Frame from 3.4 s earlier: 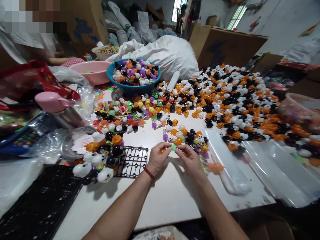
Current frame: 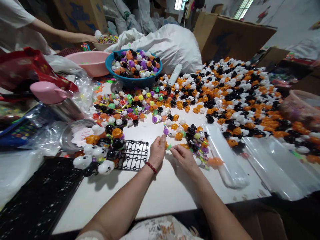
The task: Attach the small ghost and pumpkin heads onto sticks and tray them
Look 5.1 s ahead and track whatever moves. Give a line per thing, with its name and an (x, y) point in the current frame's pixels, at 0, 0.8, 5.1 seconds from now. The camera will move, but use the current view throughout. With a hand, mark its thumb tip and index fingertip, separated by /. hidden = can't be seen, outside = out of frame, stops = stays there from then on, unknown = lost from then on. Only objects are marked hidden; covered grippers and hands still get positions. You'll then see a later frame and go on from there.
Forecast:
stick with purple top: (166, 131) (166, 131) (179, 215)
left hand: (164, 135)/(165, 144) (164, 134)/(166, 144) (175, 185)/(171, 190)
right hand: (171, 148)/(171, 153) (173, 146)/(173, 154) (174, 220)/(172, 213)

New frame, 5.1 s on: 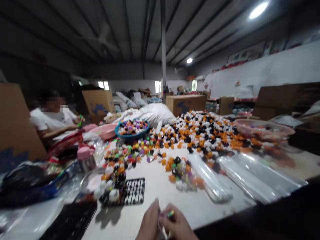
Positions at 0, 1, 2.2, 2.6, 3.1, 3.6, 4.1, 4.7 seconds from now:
stick with purple top: (149, 159) (145, 162) (173, 184) (176, 179) (169, 176) (169, 180) (168, 183) (169, 180)
orange pumpkin head: hidden hidden (166, 162) (163, 164) (162, 183) (162, 182) (163, 187) (166, 186)
left hand: (163, 198)/(164, 210) (143, 209)/(144, 202) (168, 163)/(167, 160) (163, 161)/(163, 161) (160, 180)/(160, 179) (164, 182)/(163, 181) (167, 186)/(165, 187) (164, 179)/(165, 188)
right hand: (161, 215)/(162, 217) (147, 166)/(147, 165) (177, 187)/(180, 196) (179, 186)/(180, 188) (172, 184)/(173, 185) (173, 189)/(175, 191) (169, 191)/(172, 196) (173, 187)/(174, 191)

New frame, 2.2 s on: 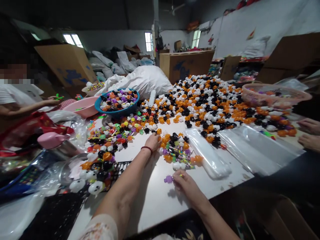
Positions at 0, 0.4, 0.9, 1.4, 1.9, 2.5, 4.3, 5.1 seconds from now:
stick with purple top: (169, 179) (173, 173) (163, 176) (163, 179) (161, 181) (163, 176) hidden hidden
orange pumpkin head: (159, 139) (155, 144) (154, 170) (155, 171) (155, 176) (159, 173) hidden hidden
stick with orange top: hidden hidden hidden hidden hidden hidden (153, 159) (157, 171)
white ghost head: hidden hidden hidden hidden hidden hidden (140, 149) (152, 168)
left hand: (161, 141)/(161, 137) (155, 141)/(156, 140) (151, 169)/(152, 165) (156, 173)/(155, 169) (161, 176)/(159, 174) (157, 166)/(159, 174) (146, 145)/(144, 148) (149, 160)/(151, 167)
right hand: (173, 174)/(176, 180) (175, 173)/(176, 173) (167, 175)/(168, 174) (168, 179)/(170, 179) (164, 181)/(167, 185) (168, 176)/(169, 177) (158, 165)/(155, 160) (161, 174)/(158, 171)

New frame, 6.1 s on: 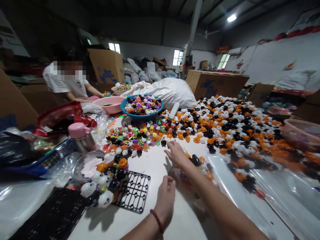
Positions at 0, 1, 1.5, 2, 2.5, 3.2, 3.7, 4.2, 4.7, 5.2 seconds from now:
black toy head: (163, 143) (164, 156) (165, 164) (166, 173) (167, 184) (166, 192) (162, 196) (154, 187) (157, 191) (160, 195)
stick with orange top: hidden (157, 147) (177, 172) (183, 192) (185, 201) (180, 212) (178, 204) (167, 192) (170, 195) (171, 205)
left hand: (175, 180)/(174, 184) (163, 170)/(163, 170) (163, 170)/(162, 165) (172, 167)/(171, 164) (175, 182)/(173, 184) (179, 195)/(175, 200) (179, 201)/(175, 202) (167, 189)/(162, 191) (159, 181)/(162, 189) (163, 184)/(164, 194)
right hand: (166, 150)/(166, 144) (157, 153)/(156, 155) (173, 176)/(174, 181) (182, 200)/(180, 205) (190, 213)/(184, 212) (185, 223)/(186, 233) (182, 209)/(179, 205) (166, 199)/(162, 183) (170, 200)/(166, 189) (173, 209)/(166, 201)

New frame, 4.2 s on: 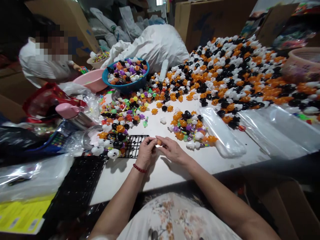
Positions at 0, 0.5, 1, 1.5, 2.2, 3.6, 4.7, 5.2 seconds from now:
black toy head: (151, 143) (155, 145) (157, 147) (158, 150) (161, 152) (165, 157) (165, 155) hidden
stick with orange top: (159, 142) (162, 143) (163, 149) (164, 151) (166, 155) (169, 159) (167, 158) hidden
white ghost head: hidden hidden hidden hidden hidden hidden (174, 150) (158, 148)
left hand: (158, 140)/(156, 142) (150, 135)/(156, 141) (155, 136)/(158, 144) (158, 137)/(159, 148) (162, 140)/(162, 151) (168, 143)/(166, 155) (163, 141)/(164, 155) (181, 157)/(181, 152)
right hand: (159, 146)/(155, 137) (162, 146)/(158, 140) (164, 150)/(159, 147) (164, 155)/(163, 150) (165, 156)/(166, 158) (167, 160)/(169, 161) (165, 160)/(166, 165) (188, 127)/(187, 122)

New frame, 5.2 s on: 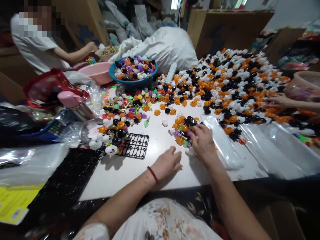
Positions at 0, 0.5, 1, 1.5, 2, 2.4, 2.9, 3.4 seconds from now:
white ghost head: (158, 150) (143, 146) (144, 143) (153, 147) hidden hidden hidden hidden
stick with green top: (146, 123) (145, 123) (150, 148) (156, 151) (180, 125) hidden hidden hidden
white ghost head: (165, 123) (165, 123) (165, 123) (165, 123) (165, 123) (155, 128) (142, 134) hidden
left hand: (180, 162)/(180, 156) (141, 137)/(143, 143) (138, 134)/(144, 140) (148, 139)/(150, 145) (158, 135)/(158, 141) (153, 131)/(153, 135) (136, 130)/(139, 130) unknown
right hand: (190, 132)/(190, 127) (148, 128)/(143, 121) (156, 151)/(154, 152) (158, 154)/(157, 156) (181, 129)/(181, 126) (162, 124)/(159, 120) (138, 119)/(138, 117) (142, 118)/(144, 115)

